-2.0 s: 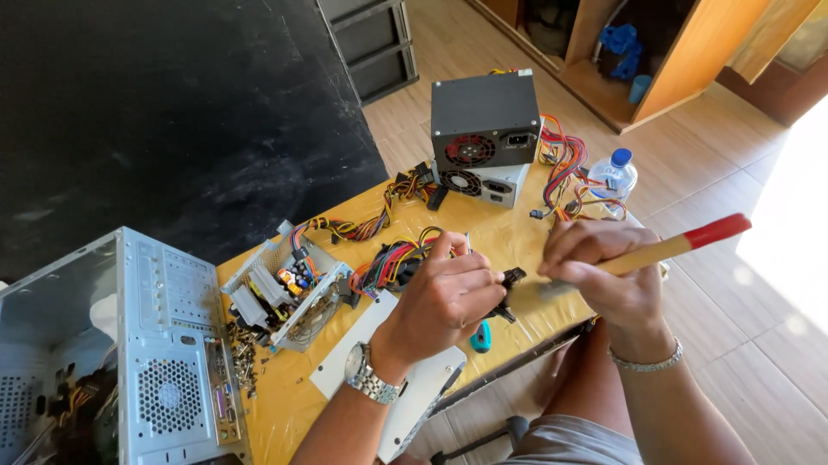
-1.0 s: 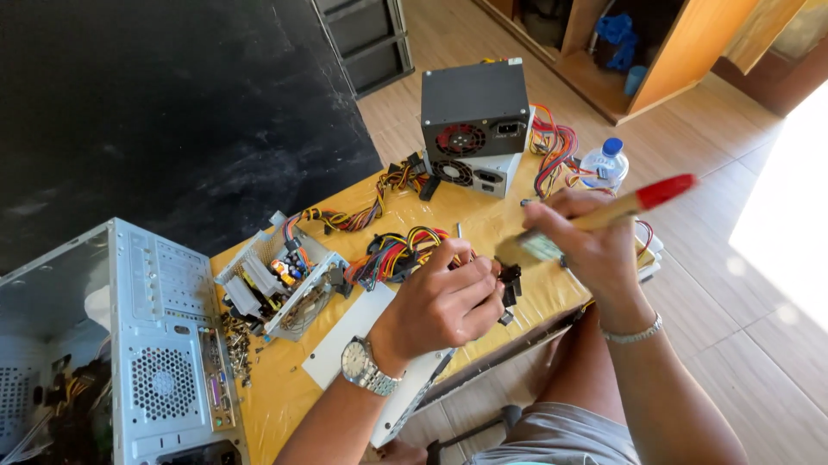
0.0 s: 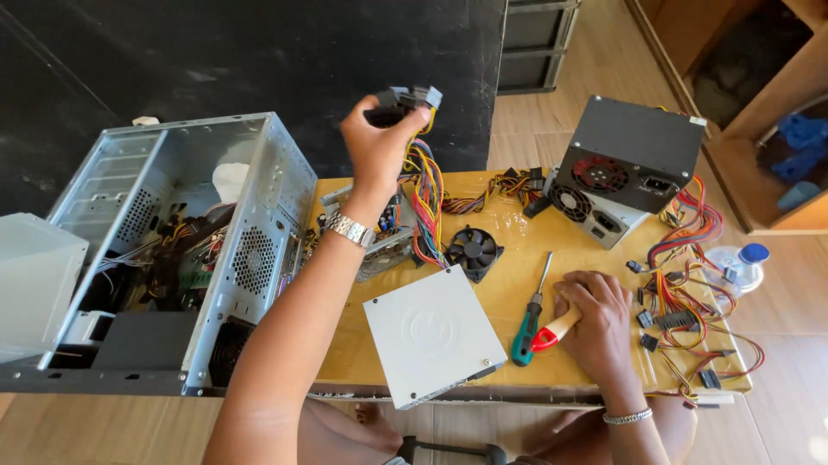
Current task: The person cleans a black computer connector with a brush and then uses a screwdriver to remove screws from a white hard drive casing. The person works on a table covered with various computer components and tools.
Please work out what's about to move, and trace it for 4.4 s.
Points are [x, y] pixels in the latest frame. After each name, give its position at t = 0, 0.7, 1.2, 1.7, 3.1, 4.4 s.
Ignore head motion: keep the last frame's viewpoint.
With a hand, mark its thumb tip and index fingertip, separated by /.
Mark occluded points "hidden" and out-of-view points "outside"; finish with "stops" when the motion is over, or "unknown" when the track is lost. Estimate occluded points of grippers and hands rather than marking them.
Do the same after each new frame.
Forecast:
wooden paintbrush with red tip: [564, 323] [568, 307] [579, 301] [581, 299] [582, 265] [582, 265]
multicolored cable bundle with black connectors: [422, 168] [473, 182] [453, 193] stops
left hand: [427, 111]/[409, 100] [493, 209]/[480, 156] unknown
right hand: [561, 298]/[557, 290] [582, 304]/[564, 279] [592, 307]/[575, 269] [587, 307]/[571, 269] [536, 325]/[513, 324] [534, 331]/[514, 325]

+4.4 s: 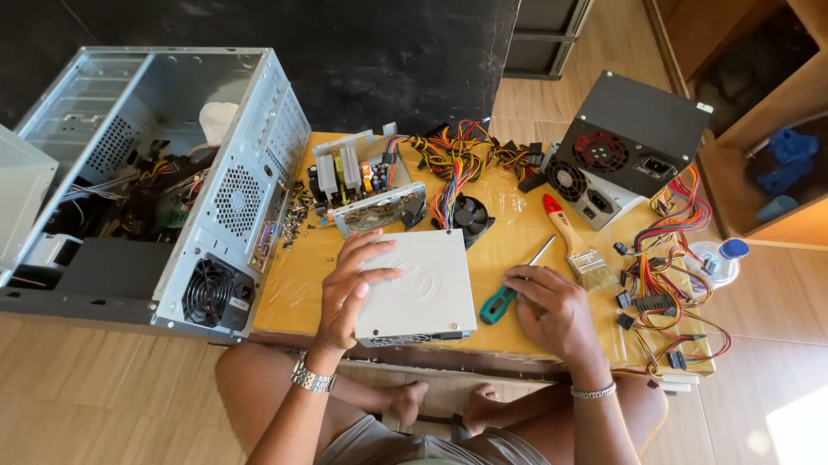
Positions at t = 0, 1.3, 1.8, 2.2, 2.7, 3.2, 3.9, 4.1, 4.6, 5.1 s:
green-handled screwdriver: [514, 283] [557, 278] [515, 285] [501, 287] [497, 291] [485, 279] [443, 277] [449, 271] [443, 269] [448, 257]
small metal screw: [454, 325] [454, 325] [454, 325] [454, 325] [448, 315] [438, 309] [423, 305] stops
left hand: [362, 287]/[401, 277] [435, 330]/[449, 289] [440, 332]/[450, 286] [443, 332]/[451, 288] [442, 325]/[452, 285] [440, 328]/[452, 286] [440, 330]/[452, 288] stops
right hand: [521, 293]/[502, 285] [577, 289]/[670, 252] [529, 305]/[601, 253] [506, 313]/[573, 263] [479, 302]/[578, 274] [470, 256]/[551, 263] [472, 289]/[472, 264] [453, 276]/[483, 235] [486, 274]/[482, 244] [494, 255]/[489, 218]

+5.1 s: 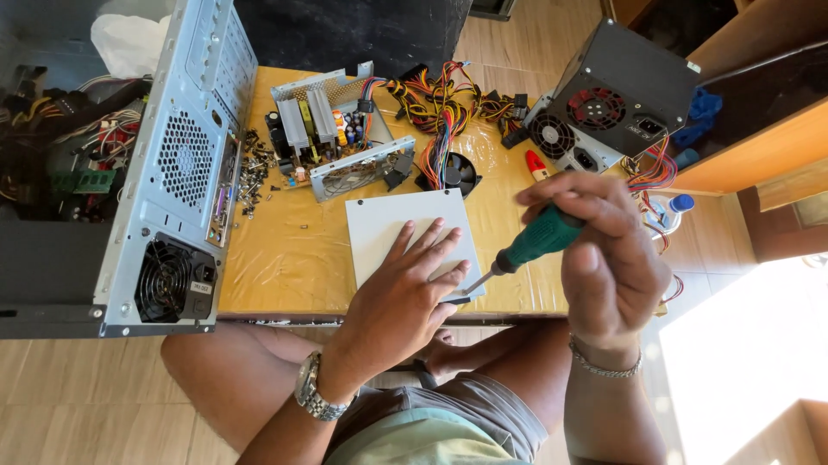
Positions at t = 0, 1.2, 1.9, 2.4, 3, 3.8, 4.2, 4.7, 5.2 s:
white metal power supply casing: [413, 248] [413, 248] [413, 248] [413, 248] [413, 248] [428, 242] [431, 239] stops
green-handled screwdriver: [521, 252] [523, 262] [529, 260] [603, 272] [541, 312] [525, 307] [479, 272] [473, 292] [447, 255]
small metal screw: [464, 292] [465, 292] [468, 293] [465, 299] [301, 227] stops
small metal screw: hidden hidden hidden hidden [369, 292] [369, 292] [369, 292] [390, 287] [384, 281]
left hand: [448, 306]/[470, 268] [462, 305]/[475, 277] [468, 299]/[473, 286] [460, 290]/[454, 291] [293, 227]/[293, 224] [430, 303]/[413, 264] [431, 301]/[419, 268] [431, 303]/[417, 265] [427, 318]/[417, 266]
right hand: [583, 253]/[563, 206] [541, 266]/[562, 217] [538, 275]/[575, 198] [644, 289]/[713, 217] [559, 323]/[591, 268] [618, 279]/[526, 279] [504, 283]/[548, 253] [464, 297]/[534, 256] [506, 269]/[486, 234]

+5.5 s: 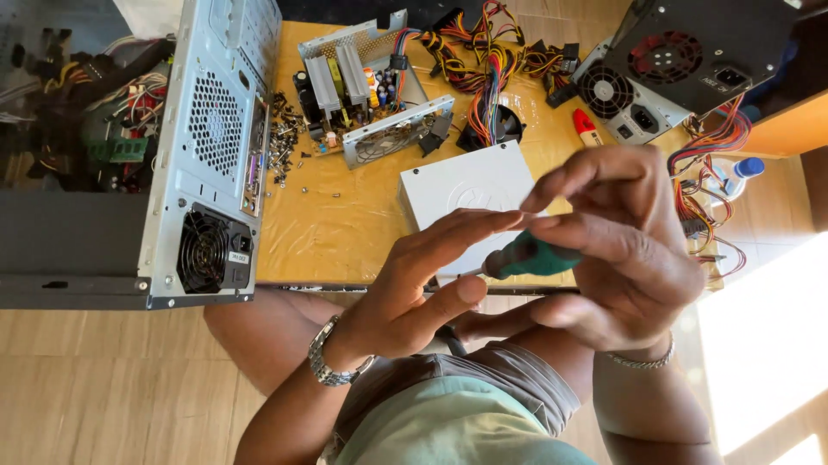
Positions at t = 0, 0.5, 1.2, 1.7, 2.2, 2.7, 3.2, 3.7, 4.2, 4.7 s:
green-handled screwdriver: [515, 260] [513, 268] [522, 250] [522, 246] [534, 235] [542, 240] [538, 252] [564, 247] [632, 245] [600, 219]
small metal screw: [452, 275] [479, 285] [487, 285] [491, 282] [487, 277] [495, 276] [495, 282] [483, 283] [363, 218] [335, 196]
left hand: [479, 287]/[518, 220] [525, 303]/[527, 233] [540, 279]/[519, 228] [533, 291]/[515, 235] [476, 285]/[468, 274] [476, 285]/[473, 269] [474, 285]/[472, 269] [477, 280]/[472, 276] [365, 217]/[361, 216] [341, 199]/[330, 184]
right hand: [546, 315]/[541, 219] [534, 295]/[543, 230] [542, 267]/[553, 213] [543, 264]/[556, 208] [562, 260]/[570, 185] [575, 272]/[571, 195] [552, 287]/[551, 204] [581, 260]/[609, 190] [679, 257]/[736, 195] [660, 222]/[712, 164]

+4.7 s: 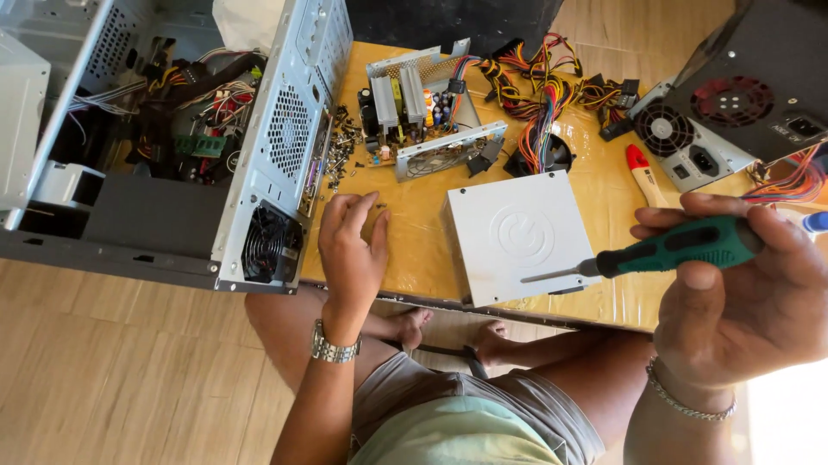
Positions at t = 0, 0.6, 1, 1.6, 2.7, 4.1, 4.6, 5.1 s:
green-handled screwdriver: [640, 257] [535, 163] [519, 156] [489, 159] [515, 158] [511, 139] [508, 135] [515, 139]
left hand: [385, 209]/[376, 195] [474, 250]/[450, 209] [474, 249]/[446, 210] [477, 249]/[449, 211] [520, 186]/[519, 145] [492, 183]/[501, 175] [487, 186]/[497, 168] [493, 185]/[482, 151]
right hand: [704, 267]/[764, 215] [575, 152]/[614, 100] [552, 144]/[585, 94] [474, 129]/[531, 100] [531, 138]/[541, 75] [553, 116]/[512, 100] [549, 111]/[529, 96] [529, 134]/[538, 93]

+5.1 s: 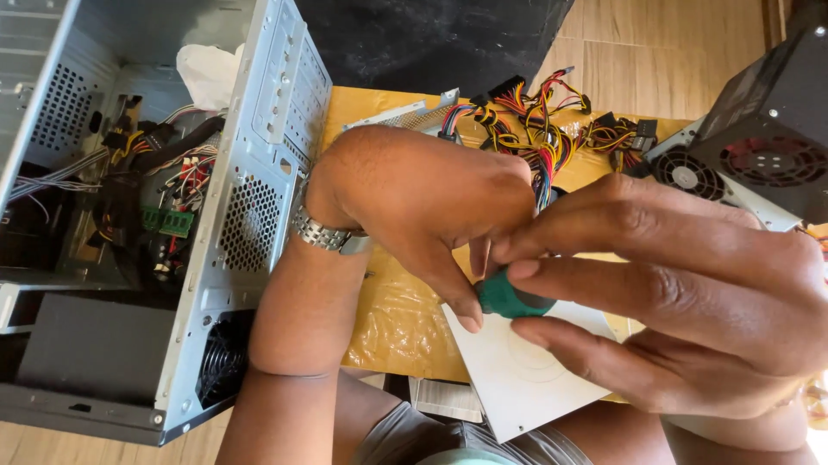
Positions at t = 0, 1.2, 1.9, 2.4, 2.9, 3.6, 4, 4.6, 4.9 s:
green-handled screwdriver: [505, 294] [507, 303] [528, 276] [501, 311] [497, 298] [501, 284] [508, 282] [519, 275] [620, 254]
left hand: [480, 339]/[470, 273] [481, 341]/[489, 309] [491, 334]/[490, 282] [465, 329]/[480, 288] [460, 340]/[495, 312] [472, 333]/[515, 302] [469, 329]/[487, 293] [483, 321]/[460, 299] [475, 302]/[512, 276]
right hand: [519, 319]/[528, 272] [537, 356]/[520, 283] [516, 312]/[549, 242] [541, 375]/[520, 307] [533, 335]/[503, 270] [531, 318]/[514, 267] [505, 329]/[526, 240] [511, 309]/[539, 240] [648, 265]/[767, 178]

